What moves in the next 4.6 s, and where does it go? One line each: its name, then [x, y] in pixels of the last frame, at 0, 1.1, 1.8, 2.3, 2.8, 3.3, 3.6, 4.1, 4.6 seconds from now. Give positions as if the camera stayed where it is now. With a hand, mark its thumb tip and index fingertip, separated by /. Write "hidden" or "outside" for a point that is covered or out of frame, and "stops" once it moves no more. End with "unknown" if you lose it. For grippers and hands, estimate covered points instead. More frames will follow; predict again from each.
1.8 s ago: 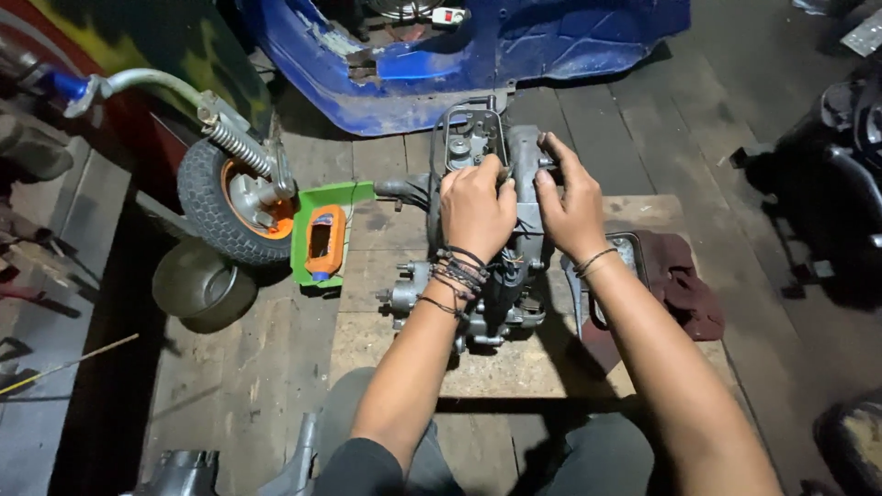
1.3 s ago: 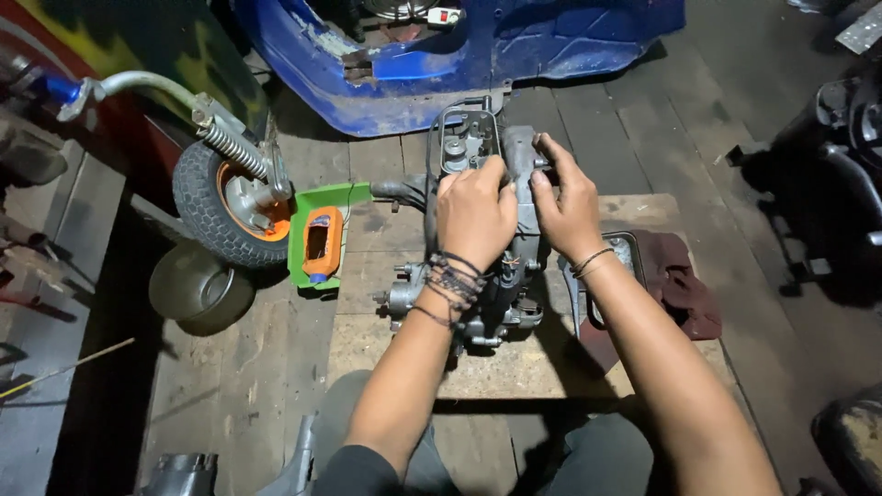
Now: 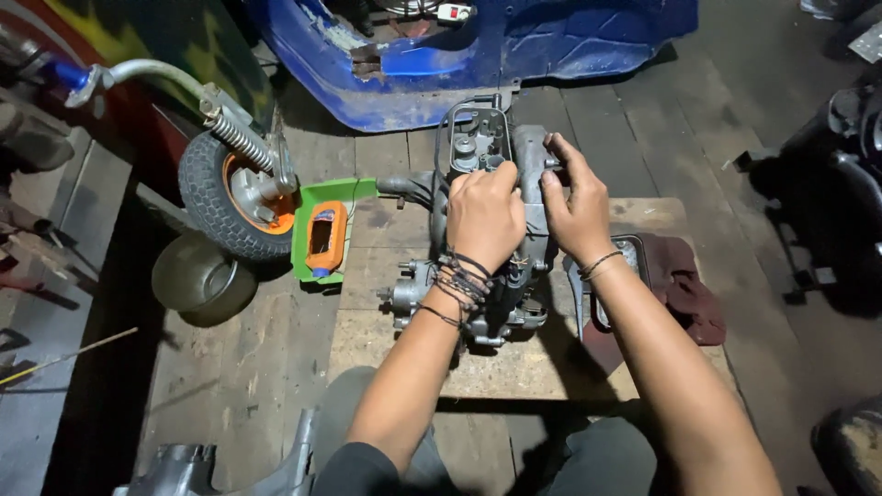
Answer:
left hand: [514, 195]/[510, 194] [515, 197]/[509, 198] [517, 198]/[513, 202] [515, 185]/[509, 186] [537, 177]/[538, 182] [528, 182]/[534, 184] [529, 191]/[534, 190] [526, 189]/[529, 192] [541, 190]/[539, 198]
right hand: [550, 172]/[556, 134] [550, 172]/[556, 134] [552, 172]/[556, 135] [552, 173]/[556, 135] [552, 174]/[557, 134] [552, 180]/[580, 138] [548, 206]/[551, 173] [551, 191]/[548, 169] [551, 196]/[550, 171]

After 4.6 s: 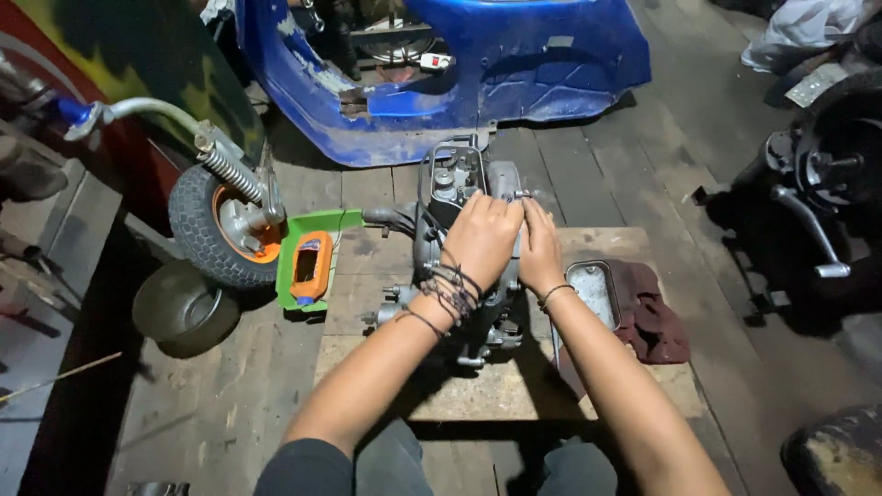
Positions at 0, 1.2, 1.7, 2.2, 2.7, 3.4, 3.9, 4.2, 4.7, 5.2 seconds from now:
left hand: [511, 217]/[510, 223] [501, 223]/[504, 227] [521, 225]/[526, 211] [510, 219]/[512, 220] [496, 227]/[499, 222] [494, 217]/[492, 215] [503, 216]/[500, 209] [505, 218]/[502, 219] [501, 202]/[506, 203] [500, 194]/[500, 193]

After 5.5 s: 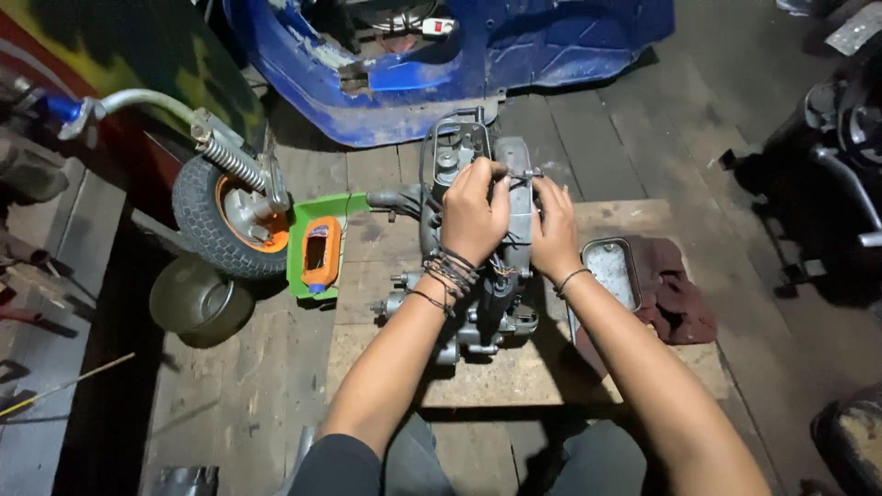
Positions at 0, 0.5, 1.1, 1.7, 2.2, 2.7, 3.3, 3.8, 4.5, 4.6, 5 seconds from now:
left hand: [503, 178]/[504, 175] [510, 178]/[508, 176] [499, 171]/[495, 165] [493, 160]/[494, 152] [510, 163]/[507, 160] [511, 164]/[507, 156] [506, 164]/[503, 158] [511, 167]/[505, 161] [505, 169]/[505, 159] [495, 163]/[498, 151] [503, 173]/[500, 173]
right hand: [533, 205]/[527, 181] [533, 207]/[528, 181] [534, 206]/[529, 182] [535, 206]/[528, 182] [536, 207]/[530, 183] [535, 207]/[530, 180] [536, 207]/[530, 182] [530, 201]/[526, 179] [532, 189]/[524, 172] stops

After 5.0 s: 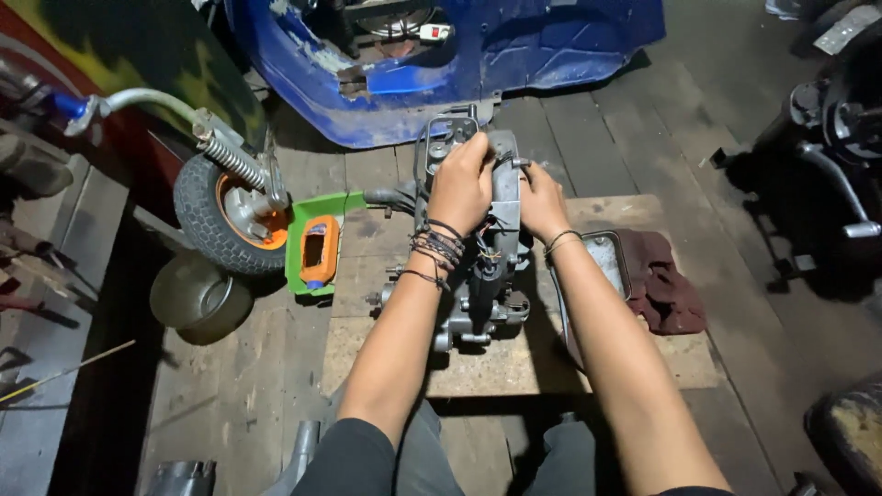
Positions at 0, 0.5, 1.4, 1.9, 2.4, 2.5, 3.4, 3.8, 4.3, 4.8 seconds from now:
left hand: [490, 162]/[487, 162] [492, 166]/[490, 169] [493, 163]/[488, 162] [492, 162]/[489, 159] [487, 158]/[488, 156] [483, 158]/[484, 158] [482, 167]/[488, 166] [492, 165]/[491, 162] [514, 153]/[516, 151] [512, 151]/[519, 145]

